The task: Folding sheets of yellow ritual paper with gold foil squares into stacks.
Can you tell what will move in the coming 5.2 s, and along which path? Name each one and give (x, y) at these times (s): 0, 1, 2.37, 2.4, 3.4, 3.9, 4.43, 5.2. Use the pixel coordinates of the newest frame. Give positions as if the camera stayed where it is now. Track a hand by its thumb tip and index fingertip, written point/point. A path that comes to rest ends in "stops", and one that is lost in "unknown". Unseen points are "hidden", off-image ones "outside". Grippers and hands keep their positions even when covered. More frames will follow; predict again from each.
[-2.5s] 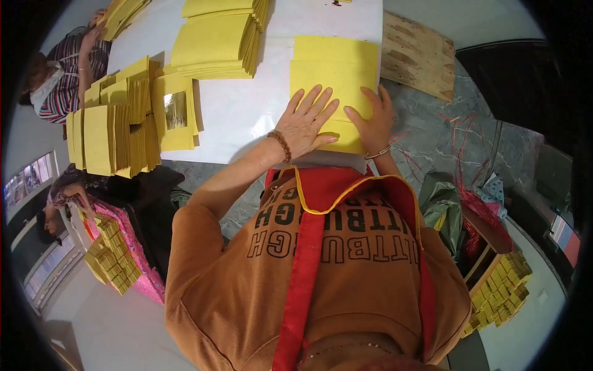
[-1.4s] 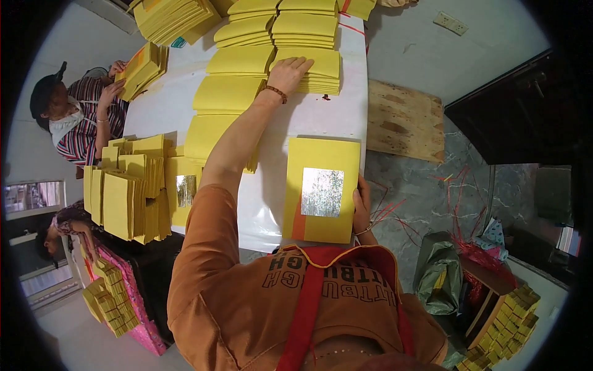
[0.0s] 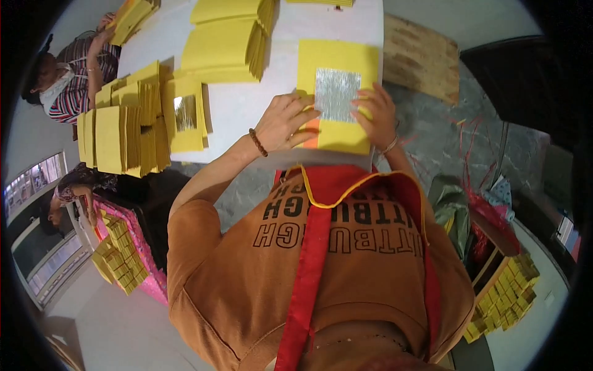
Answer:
yellow foil paper bundle: (337, 95) (337, 92) (340, 83) (341, 82) (338, 86) (336, 86) outside outside
left hand: (311, 132)/(318, 111) (307, 122)/(310, 124) (304, 97)/(305, 96) (305, 96)/(305, 95) (335, 130)/(340, 98) (328, 107)/(340, 89) outside (319, 0)/outside
right hand: (355, 113)/(355, 104) (373, 102)/(358, 104) (366, 98)/(384, 74) (366, 98)/(384, 73) (358, 105)/(381, 88) (372, 106)/(373, 95) (374, 106)/(370, 100) (379, 106)/(372, 101)

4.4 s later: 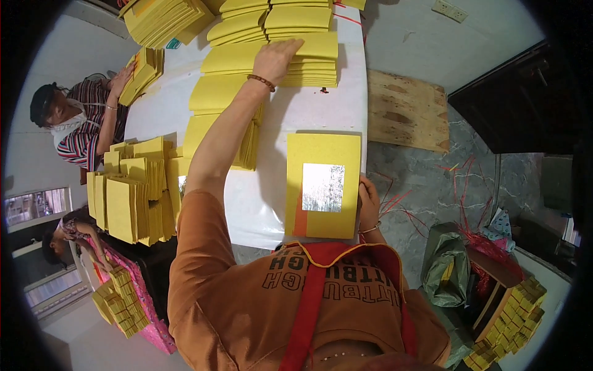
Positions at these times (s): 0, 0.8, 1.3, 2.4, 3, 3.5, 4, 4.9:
yellow foil paper bundle: (322, 185) (322, 185) (322, 185) (327, 173) (327, 172) (328, 171) (326, 173) (324, 183)
left hand: (288, 52)/(300, 41) (309, 79)/(306, 53) (301, 90)/(303, 62) (300, 215)/(301, 212) (300, 208)/(303, 206) (300, 208)/(303, 209) (299, 207)/(303, 209) (291, 214)/(296, 207)
right hand: (361, 186)/(357, 179) (366, 184)/(360, 179) (369, 180)/(363, 174) (359, 185)/(351, 187) (358, 192)/(353, 184) (347, 207)/(349, 186) (352, 222)/(350, 189) (352, 214)/(347, 210)

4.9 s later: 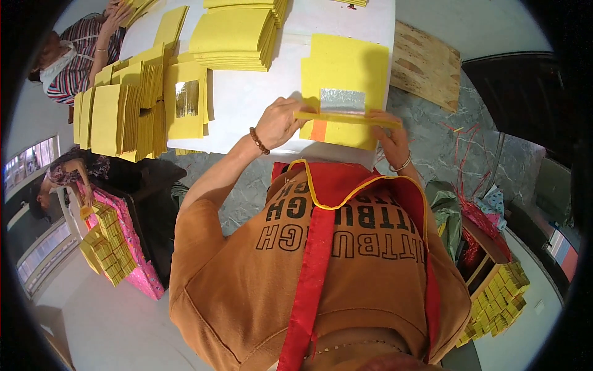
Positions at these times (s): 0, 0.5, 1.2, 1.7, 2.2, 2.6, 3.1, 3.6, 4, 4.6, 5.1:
yellow foil paper bundle: (344, 93) (342, 88) (340, 89) (343, 92) outside outside outside outside stops
left hand: (306, 118)/(313, 111) (312, 91)/(310, 89) (336, 136)/(338, 98) (333, 113)/(346, 94) outside outside outside outside outside unknown
right hand: (374, 127)/(369, 122) (370, 102)/(377, 88) (364, 101)/(373, 87) (371, 109)/(373, 97) (383, 106)/(380, 99) (378, 108)/(376, 103) (377, 108)/(376, 104) (379, 103)/(377, 98) stops

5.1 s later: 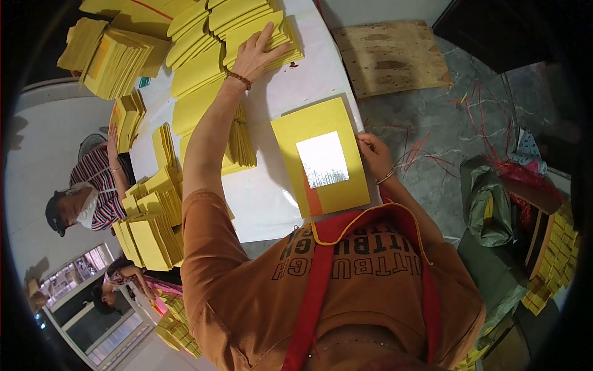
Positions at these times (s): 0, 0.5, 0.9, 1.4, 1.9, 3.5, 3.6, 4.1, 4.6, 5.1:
yellow foil paper bundle: (256, 38) (253, 38) (252, 38) (253, 37) (253, 36) (283, 85) (289, 85) stops
left hand: (267, 52)/(289, 43) (273, 59)/(281, 48) (274, 62)/(281, 47) (270, 60)/(279, 48) (271, 58)/(278, 47) (284, 97)/(284, 76) (297, 101)/(291, 82) (295, 94)/(289, 80) (296, 166)/(288, 151) (302, 165)/(289, 150)

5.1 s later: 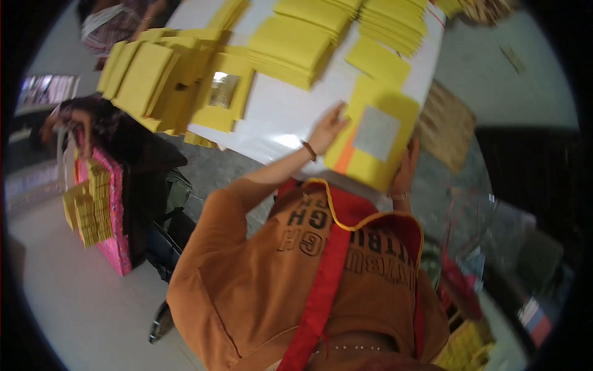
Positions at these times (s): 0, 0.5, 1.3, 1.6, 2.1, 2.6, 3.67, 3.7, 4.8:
left hand: (346, 122)/(341, 104) (338, 172)/(352, 163) (345, 147)/(346, 148) (345, 145)/(347, 147) (347, 147)/(347, 147) (331, 143)/(348, 145) (354, 116)/(341, 113) (354, 115)/(342, 112) (363, 151)/(379, 133)
right hand: (404, 150)/(410, 136) (381, 161)/(381, 154) (406, 158)/(386, 153) (406, 158)/(388, 149) (382, 162)/(385, 149) (384, 168)/(385, 160) (396, 142)/(403, 133) (396, 142)/(403, 133) (389, 148)/(396, 135)

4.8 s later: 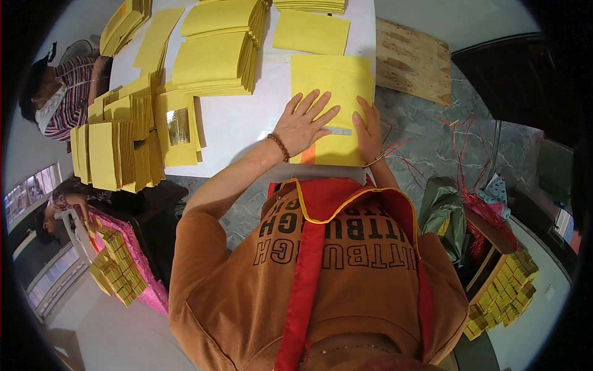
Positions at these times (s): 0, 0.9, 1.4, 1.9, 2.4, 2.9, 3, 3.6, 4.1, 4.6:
yellow foil paper bundle: (331, 98) (309, 32) (312, 31) (313, 35) (311, 36) (315, 33) (317, 33) (313, 32) (317, 34) (312, 34)
left hand: (328, 132)/(337, 107) (297, 39)/(314, 22) (310, 45)/(320, 28) (304, 42)/(316, 24) (308, 47)/(312, 28) (301, 43)/(284, 21) (300, 42)/(285, 21) (314, 43)/(305, 41) (315, 47)/(307, 45) (305, 51)/(303, 51)
right hand: (355, 117)/(358, 100) (344, 132)/(362, 100) (372, 64)/(374, 50) (341, 50)/(340, 44) (333, 39)/(340, 30) (335, 53)/(342, 25) (334, 58)/(341, 25) (333, 54)/(328, 36) (327, 53)/(332, 51) (389, 56)/(385, 55)

